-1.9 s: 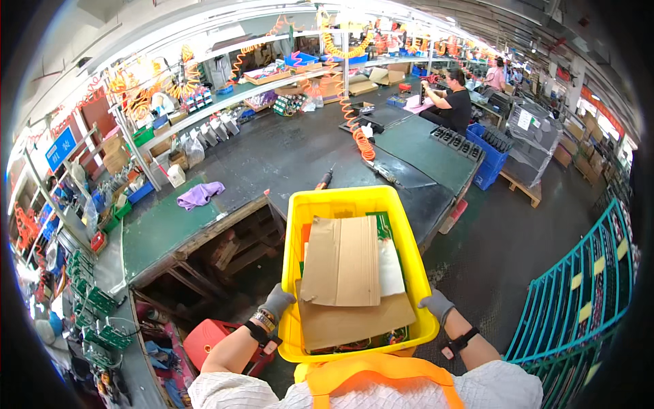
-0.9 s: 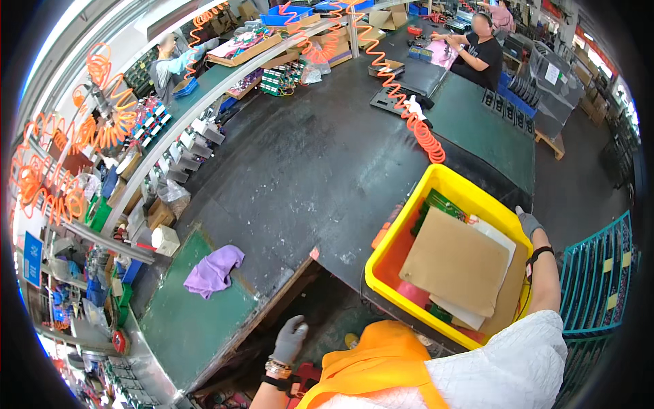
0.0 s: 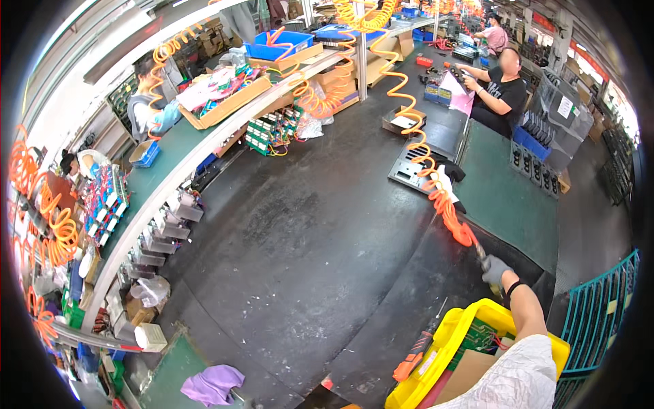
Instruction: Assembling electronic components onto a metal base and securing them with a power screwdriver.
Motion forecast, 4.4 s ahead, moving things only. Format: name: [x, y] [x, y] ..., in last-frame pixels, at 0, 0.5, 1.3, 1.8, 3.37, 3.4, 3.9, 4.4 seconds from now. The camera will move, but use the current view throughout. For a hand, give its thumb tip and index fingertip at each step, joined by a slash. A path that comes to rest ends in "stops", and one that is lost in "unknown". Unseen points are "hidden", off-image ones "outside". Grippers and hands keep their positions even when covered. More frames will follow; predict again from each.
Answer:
silver pneumatic screwdriver with coiled hose: [486, 266] [383, 170] [194, 12] hidden hidden hidden hidden hidden
purple cloth: [213, 385] [213, 385] [215, 386] [220, 382] [295, 306] stops
left hand: [260, 406]/[255, 401] [249, 369]/[244, 363] [263, 383]/[255, 380] [256, 374]/[256, 370] outside outside outside outside
right hand: [485, 278]/[484, 265] [417, 146]/[414, 137] [229, 16]/[220, 6] [294, 332]/[292, 328] outside outside outside [193, 375]/[186, 352]

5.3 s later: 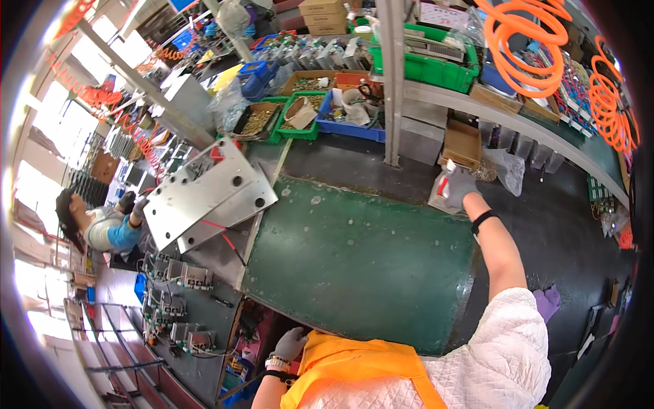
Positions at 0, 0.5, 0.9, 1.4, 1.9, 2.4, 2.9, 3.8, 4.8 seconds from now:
small carton with white tub and red brush: [447, 192] [511, 248] [516, 251] stops
gray metal block: [420, 141] [420, 141] [420, 141] [422, 144] [420, 155] [367, 235] [295, 246] [295, 245] [284, 249]
gray metal block: [424, 113] [424, 113] [424, 113] hidden hidden hidden [431, 131] [419, 170] [390, 279]
metal base plate with red wires: [196, 191] [196, 191] [196, 191] [196, 191] [196, 191] [196, 191] [196, 191] [196, 191] [206, 202]
left hand: [307, 339]/[301, 330] [293, 323]/[291, 315] [309, 279]/[309, 271] [306, 286]/[307, 278] [313, 288]/[314, 280] [356, 254]/[358, 223] [289, 274]/[276, 254] [298, 271]/[280, 251] [174, 217]/[177, 214]
right hand: [450, 206]/[452, 172] [506, 253]/[528, 224] [463, 257]/[480, 243] [417, 149]/[429, 127] [412, 153]/[428, 144] [378, 251]/[382, 231] [424, 130]/[431, 123] [423, 171]/[444, 170] [393, 291]/[409, 278]

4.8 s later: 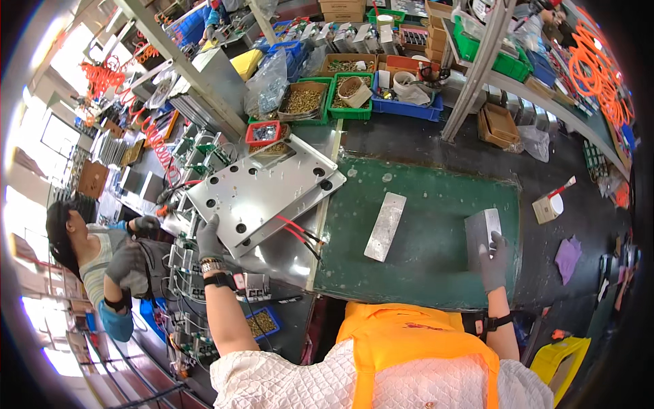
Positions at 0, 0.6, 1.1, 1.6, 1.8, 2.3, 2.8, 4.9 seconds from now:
gray metal block: [482, 237] [491, 264] stops
metal base plate with red wires: [261, 191] [251, 170] [366, 215] [446, 171] [455, 177] [434, 228] [429, 230] [431, 242]
left hand: [214, 215]/[216, 211] [176, 238]/[174, 214] [289, 275]/[279, 209] [319, 243]/[323, 236] [392, 266]/[388, 256] [361, 211]/[355, 215] [346, 229]/[346, 227] [357, 258]/[334, 254]
right hand: [483, 248]/[493, 234] [412, 183]/[415, 142] [432, 217]/[419, 157] [521, 158]/[514, 146] [529, 172]/[525, 160] [468, 277]/[463, 270] [479, 288]/[478, 281] [489, 284]/[481, 277]

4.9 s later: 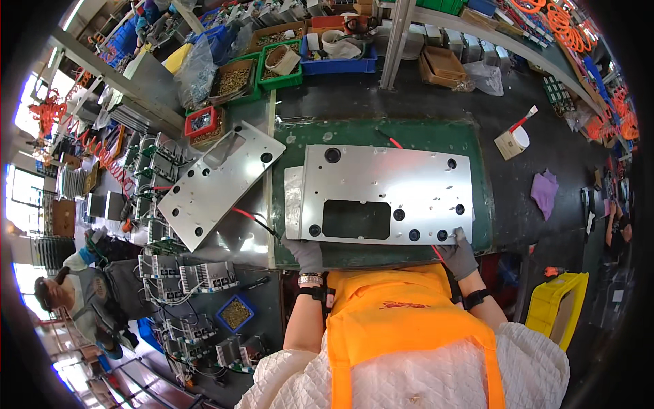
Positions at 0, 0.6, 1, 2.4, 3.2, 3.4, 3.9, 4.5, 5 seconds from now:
large green circuit board with wires: hidden hidden hidden hidden [397, 219] [341, 218] [349, 235] [367, 233] [364, 220]
left hand: [313, 225]/[290, 226] [365, 228]/[358, 211] [427, 248]/[427, 233] [399, 285]/[390, 276] [375, 245]/[396, 207] [296, 228]/[332, 218] [304, 236]/[335, 221] [328, 253]/[333, 225] [338, 240]/[327, 217]
right hand: [460, 228]/[451, 223] [446, 244]/[447, 241] [549, 301]/[557, 305] [560, 307]/[563, 303] [427, 234]/[425, 203] [348, 267]/[330, 242] [383, 244]/[392, 220] [406, 231]/[405, 229] [402, 227]/[398, 218]

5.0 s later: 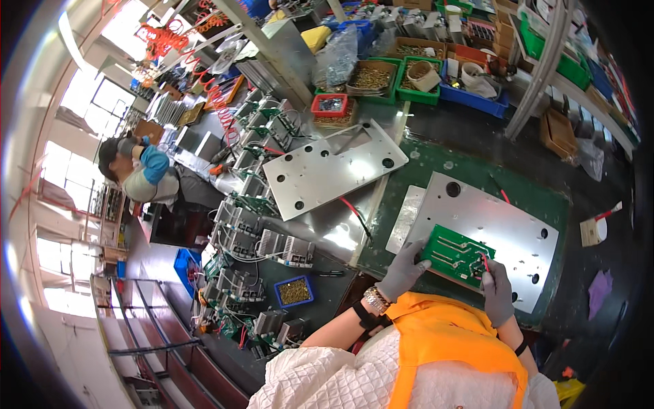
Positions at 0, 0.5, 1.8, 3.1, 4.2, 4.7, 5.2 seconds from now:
large green circuit board with wires: [458, 256] [455, 258] [460, 257] [444, 260] [452, 258] stops
left hand: [428, 264]/[426, 240] [427, 265]/[428, 240] [442, 277]/[457, 234] [424, 240]/[420, 234] [425, 275]/[415, 260] [351, 250]/[340, 227] [360, 244]/[348, 230]
right hand: [487, 275]/[486, 265] [484, 279]/[483, 265] [474, 289]/[482, 276] [489, 289]/[487, 276] [483, 284]/[482, 272] [487, 280]/[486, 272] [501, 286]/[496, 284]

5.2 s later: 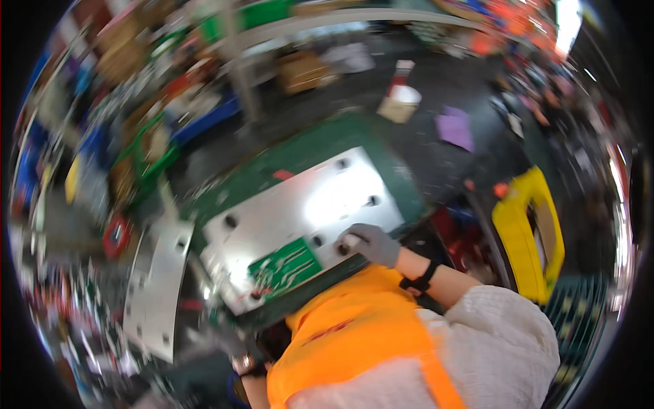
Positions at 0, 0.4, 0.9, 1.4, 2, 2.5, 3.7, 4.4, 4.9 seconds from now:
orange and black power screwdriver: [503, 188] [503, 188] [499, 196] [499, 180] [402, 230] [211, 372] [317, 247] [353, 281] [351, 287]
left hand: [230, 317]/[213, 316] [222, 290]/[209, 281] [308, 294]/[284, 288] [359, 255]/[341, 245] [367, 260]/[354, 240] [245, 354]/[234, 342] [238, 388]/[235, 387] [271, 297]/[279, 287] [292, 299]/[289, 293]
right hand: [349, 239]/[344, 240] [444, 212]/[436, 217] [491, 194]/[492, 198] [496, 183]/[493, 183] [437, 203]/[427, 189] [267, 343]/[221, 292] [345, 232]/[307, 170] [390, 275]/[372, 213] [383, 282]/[372, 227]

